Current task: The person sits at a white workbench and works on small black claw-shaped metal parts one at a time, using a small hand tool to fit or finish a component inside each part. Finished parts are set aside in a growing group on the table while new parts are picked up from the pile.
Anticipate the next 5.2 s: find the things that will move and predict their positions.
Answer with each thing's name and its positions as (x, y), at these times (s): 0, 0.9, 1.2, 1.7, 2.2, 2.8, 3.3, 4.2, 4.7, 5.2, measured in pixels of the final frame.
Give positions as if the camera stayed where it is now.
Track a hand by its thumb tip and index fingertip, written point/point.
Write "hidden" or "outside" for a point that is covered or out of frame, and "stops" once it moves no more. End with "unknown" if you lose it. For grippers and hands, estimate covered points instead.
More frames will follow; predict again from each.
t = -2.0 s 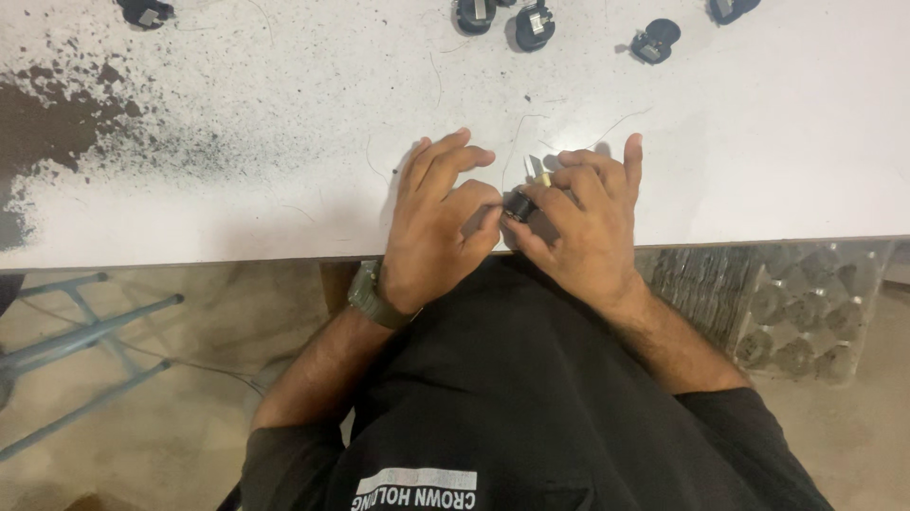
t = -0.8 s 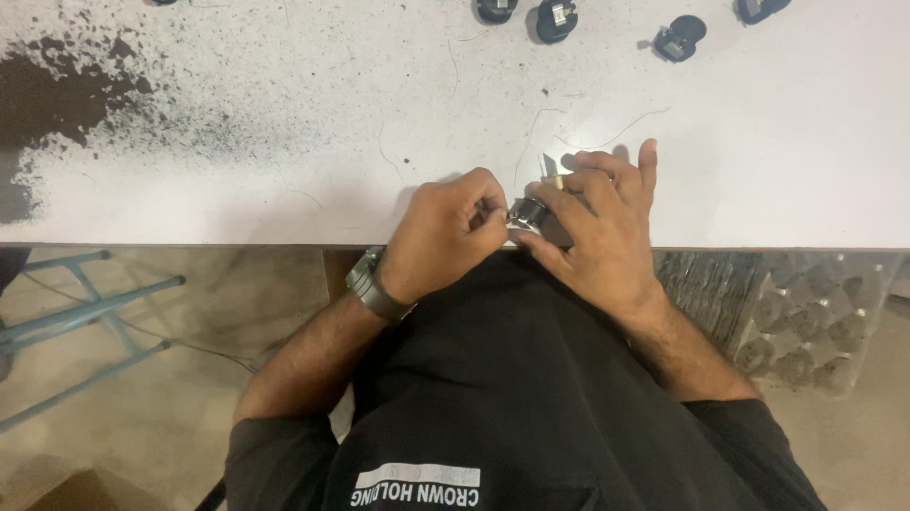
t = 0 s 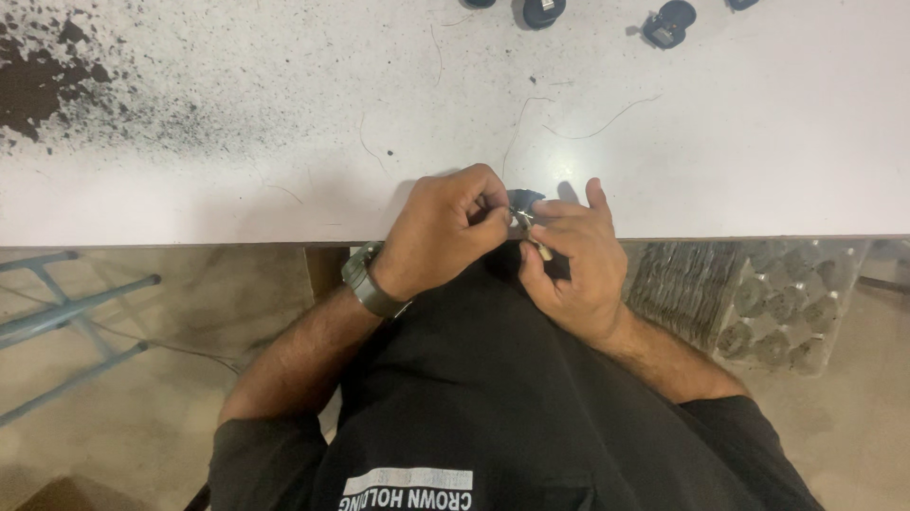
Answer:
utility knife with yellow collar: (540, 246) (545, 243) (552, 243) (549, 241) (553, 234) (549, 240) (550, 240) (557, 240) (669, 168) (610, 144)
black round part with metal tabs: (523, 204) (530, 201) (531, 203) (529, 200) (529, 198) (528, 199) (529, 198) (532, 202) (640, 118) outside
left hand: (504, 213)/(497, 211) (503, 214)/(496, 214) (508, 218)/(497, 217) (507, 217)/(494, 217) (510, 220)/(494, 218) (508, 219)/(495, 218) (509, 219)/(496, 217) (508, 219)/(493, 217) (517, 173)/(510, 147) (557, 43)/outside
right hand: (531, 240)/(539, 233) (535, 236)/(542, 232) (541, 238)/(547, 230) (540, 239)/(548, 235) (545, 236)/(554, 224) (544, 238)/(549, 232) (545, 237)/(551, 233) (550, 241)/(558, 229) (641, 167)/(651, 159) (606, 182)/(594, 161)

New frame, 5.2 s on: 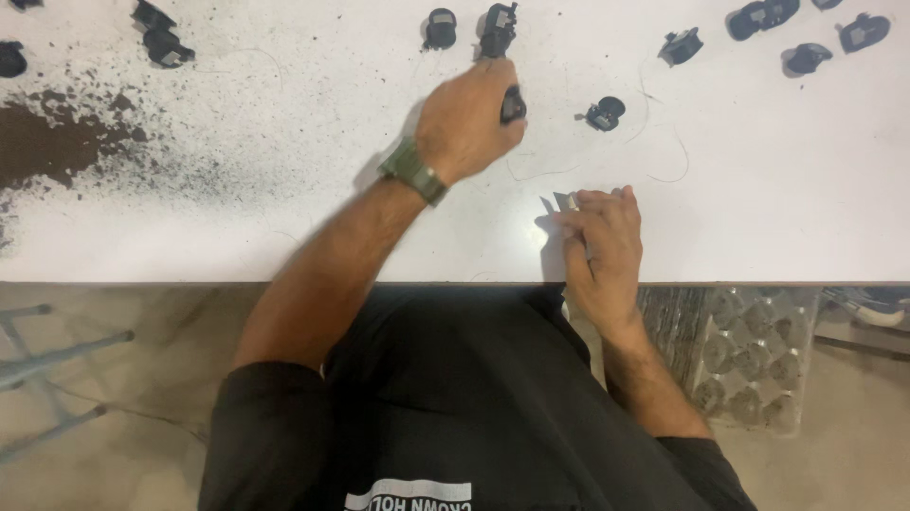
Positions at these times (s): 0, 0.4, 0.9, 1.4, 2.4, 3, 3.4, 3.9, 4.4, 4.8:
utility knife with yellow collar: (572, 204) (516, 221) (522, 226) (513, 282) (516, 293) (504, 271) (519, 226) (520, 230) stops
black round part with metal tabs: (512, 105) (480, 245) (495, 247) stops
left hand: (524, 125)/(510, 93) (497, 262)/(474, 228) (484, 264)/(489, 247) (481, 270)/(479, 255) (480, 266)/(474, 257) (476, 265)/(478, 257) (479, 252)/(479, 241) (461, 265)/(460, 259) (468, 255)/(461, 230) (471, 259)/(466, 254)
right hand: (570, 237)/(559, 218) (494, 272)/(501, 228) (497, 267)/(511, 235) (513, 282)/(522, 269) (506, 288)/(511, 282) (505, 276)/(503, 273) (499, 269)/(508, 233) (490, 268)/(505, 241) (491, 272)/(504, 242) (485, 273)/(501, 244)

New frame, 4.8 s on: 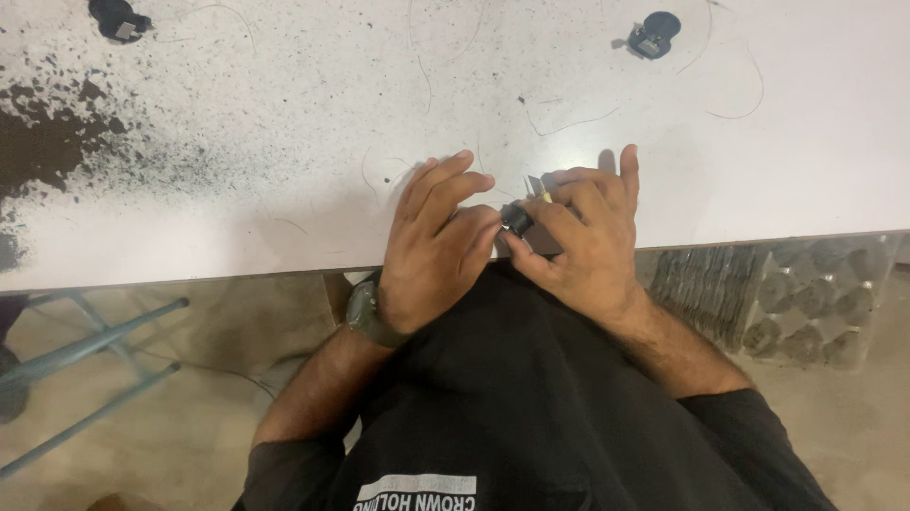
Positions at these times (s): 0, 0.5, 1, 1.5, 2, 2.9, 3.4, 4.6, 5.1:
utility knife with yellow collar: (540, 192) (531, 192) (539, 191) (547, 255) (545, 257) (617, 160) (570, 127) (567, 163) (640, 203)
black round part with metal tabs: (515, 219) (519, 223) (515, 224) (523, 219) (527, 217) outside outside hidden hidden
black round part with metal tabs: hidden hidden hidden hidden hidden (499, 18) (542, 165) (537, 189) (535, 196)
left hand: (492, 226)/(486, 222) (498, 232)/(497, 223) (491, 230)/(489, 227) (507, 227)/(502, 218) (509, 229)/(503, 222) (505, 39)/outside (504, 182)/(544, 113) (512, 204)/(512, 185) (517, 237)/(501, 202)
right hand: (509, 238)/(526, 205) (511, 243)/(520, 208) (518, 244)/(522, 207) (537, 253)/(548, 243) (537, 253)/(541, 247) (621, 183)/(609, 169) (532, 193)/(551, 141) (538, 212)/(556, 182) (590, 222)/(605, 204)

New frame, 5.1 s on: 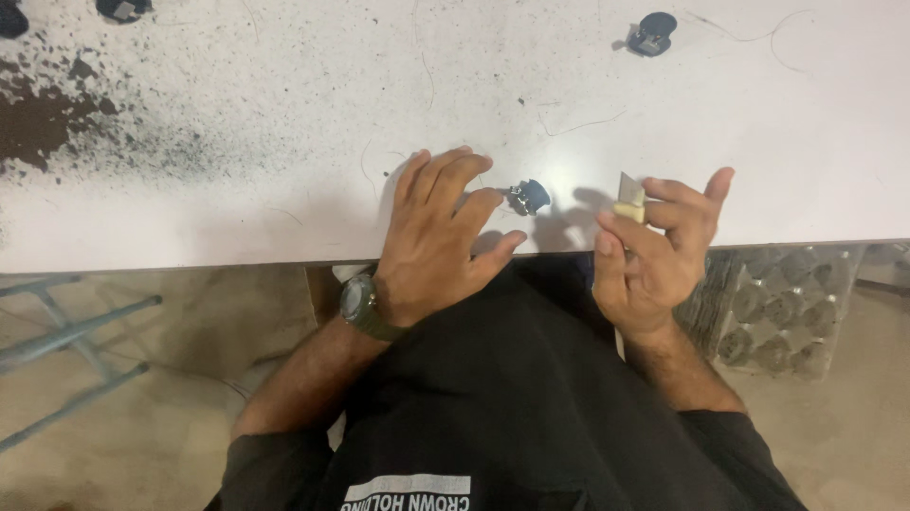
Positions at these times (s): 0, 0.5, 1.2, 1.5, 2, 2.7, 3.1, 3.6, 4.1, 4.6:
utility knife with yellow collar: (630, 207) (551, 235) (543, 242) (547, 243) (548, 245) (541, 244) (548, 227) (550, 172) stops
left hand: (510, 237)/(496, 202) (512, 221)/(514, 209) (511, 215)/(510, 211) (506, 220)/(506, 207) (519, 223)/(518, 218) (510, 217)/(509, 208) (503, 214)/(498, 192) (510, 201)/(507, 188) (500, 208)/(496, 197) (501, 207)/(501, 203)
right hand: (582, 225)/(597, 207) (542, 230)/(552, 222) (533, 236)/(542, 229) (538, 233)/(546, 228) (535, 233)/(545, 228) (538, 239)/(544, 238) (552, 232)/(552, 229) (525, 217)/(541, 188) (518, 220)/(540, 196) (516, 224)/(536, 196)

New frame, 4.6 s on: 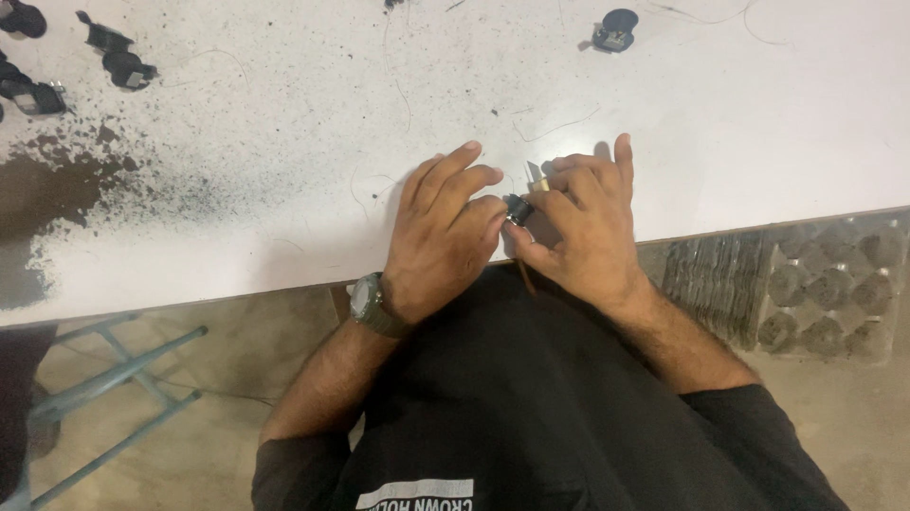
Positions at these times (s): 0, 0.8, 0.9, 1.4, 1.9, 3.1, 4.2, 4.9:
utility knife with yellow collar: (539, 182) (539, 182) (549, 179) (551, 255) (551, 256) (578, 166) (532, 172) (527, 238)
black round part with metal tabs: hidden hidden hidden hidden hidden (500, 124) (490, 204) (495, 204)
left hand: (494, 215)/(492, 211) (490, 223)/(482, 218) (495, 224)/(485, 219) (513, 234)/(499, 227) (516, 236)/(504, 227) (503, 143)/(490, 111) (469, 227)/(462, 218) (486, 228)/(477, 214)
right hand: (514, 229)/(529, 199) (518, 232)/(531, 203) (527, 232)/(539, 206) (537, 246)/(546, 241) (537, 245)/(549, 241) (584, 201)/(565, 187) (509, 224)/(514, 193) (518, 232)/(519, 222)

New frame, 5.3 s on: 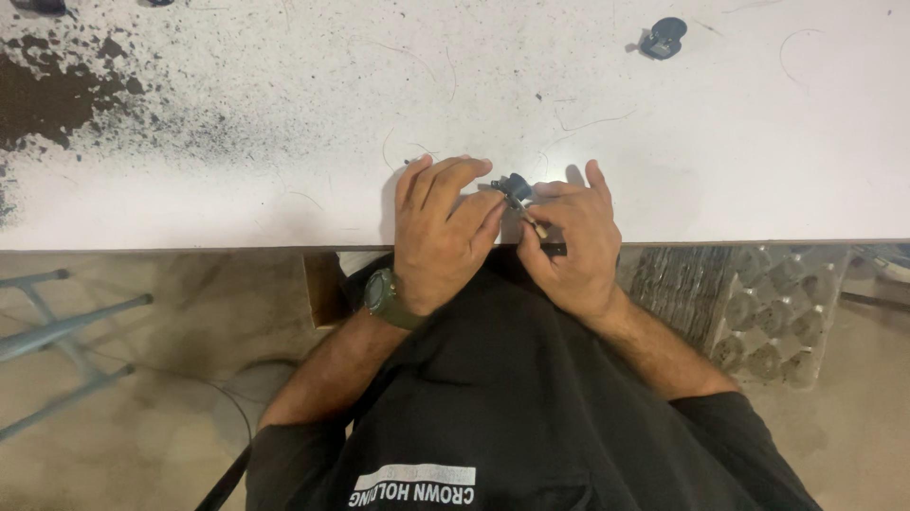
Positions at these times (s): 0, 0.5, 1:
right hand: (528, 222)/(536, 210) (525, 227)/(532, 217) (522, 235)/(531, 230)

